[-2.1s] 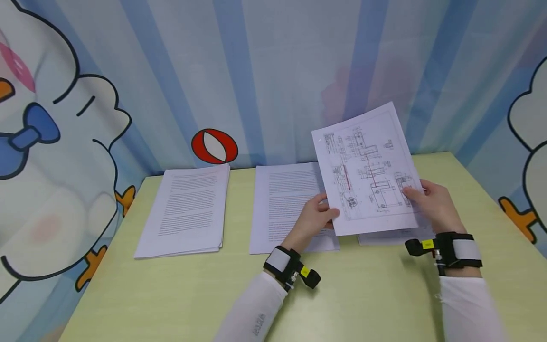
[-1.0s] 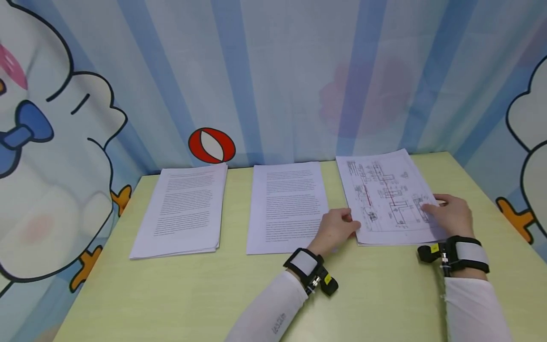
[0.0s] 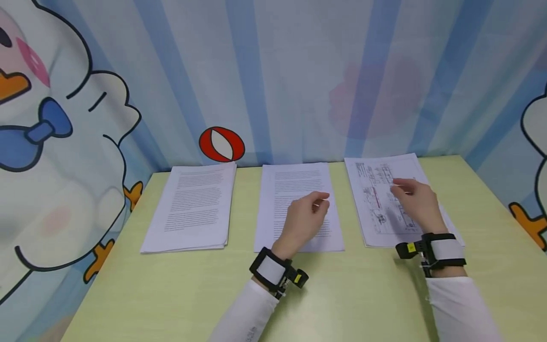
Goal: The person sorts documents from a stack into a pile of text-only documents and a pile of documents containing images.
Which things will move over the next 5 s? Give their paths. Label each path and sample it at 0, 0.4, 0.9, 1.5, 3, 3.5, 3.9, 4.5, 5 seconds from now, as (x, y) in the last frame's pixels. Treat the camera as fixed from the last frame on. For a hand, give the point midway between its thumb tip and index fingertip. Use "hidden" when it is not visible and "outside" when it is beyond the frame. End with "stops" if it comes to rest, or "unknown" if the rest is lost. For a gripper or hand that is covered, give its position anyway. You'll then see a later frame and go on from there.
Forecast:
plain text sheet: (193, 204) (193, 204) (193, 204) (193, 204) (207, 203) (218, 204) (227, 196) (252, 180) (287, 183)
left hand: (324, 196) (289, 190) (244, 194) (198, 208) (189, 219) (198, 215) (201, 201) (226, 194) (256, 192)
right hand: (384, 182) (347, 182) (307, 190) (268, 197) (236, 211) (245, 213) (257, 208) (285, 200) (316, 200)

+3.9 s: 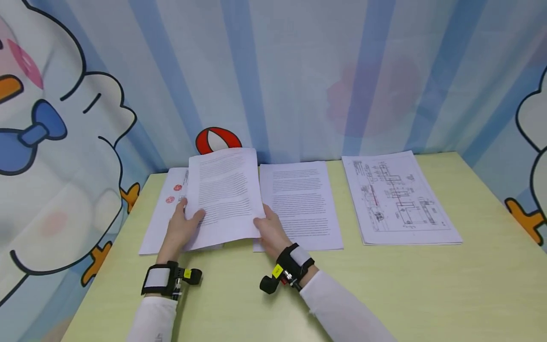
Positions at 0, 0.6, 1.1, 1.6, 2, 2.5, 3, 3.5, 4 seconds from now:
plain text sheet: (225, 197) (249, 180) (284, 182) (298, 192) (298, 201) stops
left hand: (198, 202) (223, 194) (254, 191) (267, 204) (265, 209) (261, 209) (248, 199) (221, 192) (185, 203)
right hand: (255, 207) (283, 199) (314, 199) (328, 205) (330, 210) (329, 212) (326, 200) (297, 190) (257, 201)

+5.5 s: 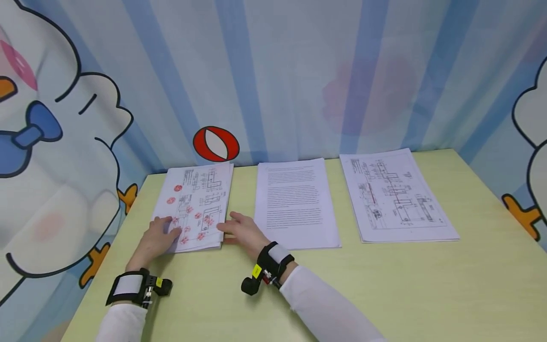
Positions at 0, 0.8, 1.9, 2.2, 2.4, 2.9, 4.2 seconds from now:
technical drawing sheet with red stamps: (196, 205) (213, 205) (222, 200) (219, 191) (222, 184) (262, 184) (383, 177)
left hand: (182, 220) (199, 221) (196, 212) (194, 201) (200, 195) (233, 190) (338, 209)
right hand: (228, 214) (232, 214) (255, 206) (256, 202) (261, 199) (290, 191) (406, 186)

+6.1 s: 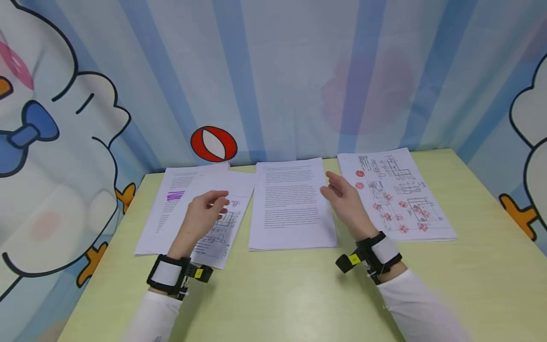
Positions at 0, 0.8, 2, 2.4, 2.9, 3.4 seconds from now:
sheet with a small technical drawing and wide blank margins: (206, 215) (206, 215) (210, 209) (212, 209) (216, 192) (239, 180)
left hand: (230, 194) (178, 208) (184, 213) (187, 215) (193, 209) (208, 197)
right hand: (322, 178) (243, 208) (242, 206) (231, 217) (248, 205) (270, 194)

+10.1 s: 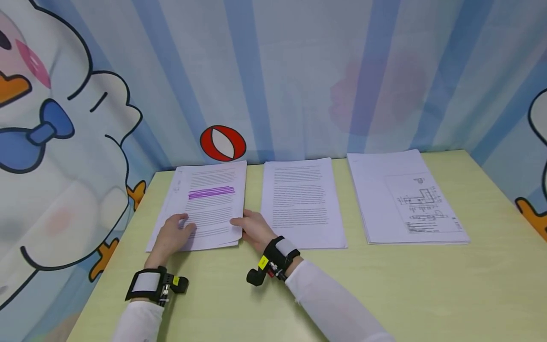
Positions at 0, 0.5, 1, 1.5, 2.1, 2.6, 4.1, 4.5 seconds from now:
text sheet with purple highlighting: (209, 203) (220, 202) (226, 186) (259, 173) (300, 184) (302, 200) stops
left hand: (196, 216) (201, 214) (196, 201) (232, 192) (269, 199) (269, 208) (201, 194) (182, 204)
right hand: (235, 212) (244, 212) (258, 198) (293, 189) (331, 194) (330, 205) (285, 189) (251, 199)

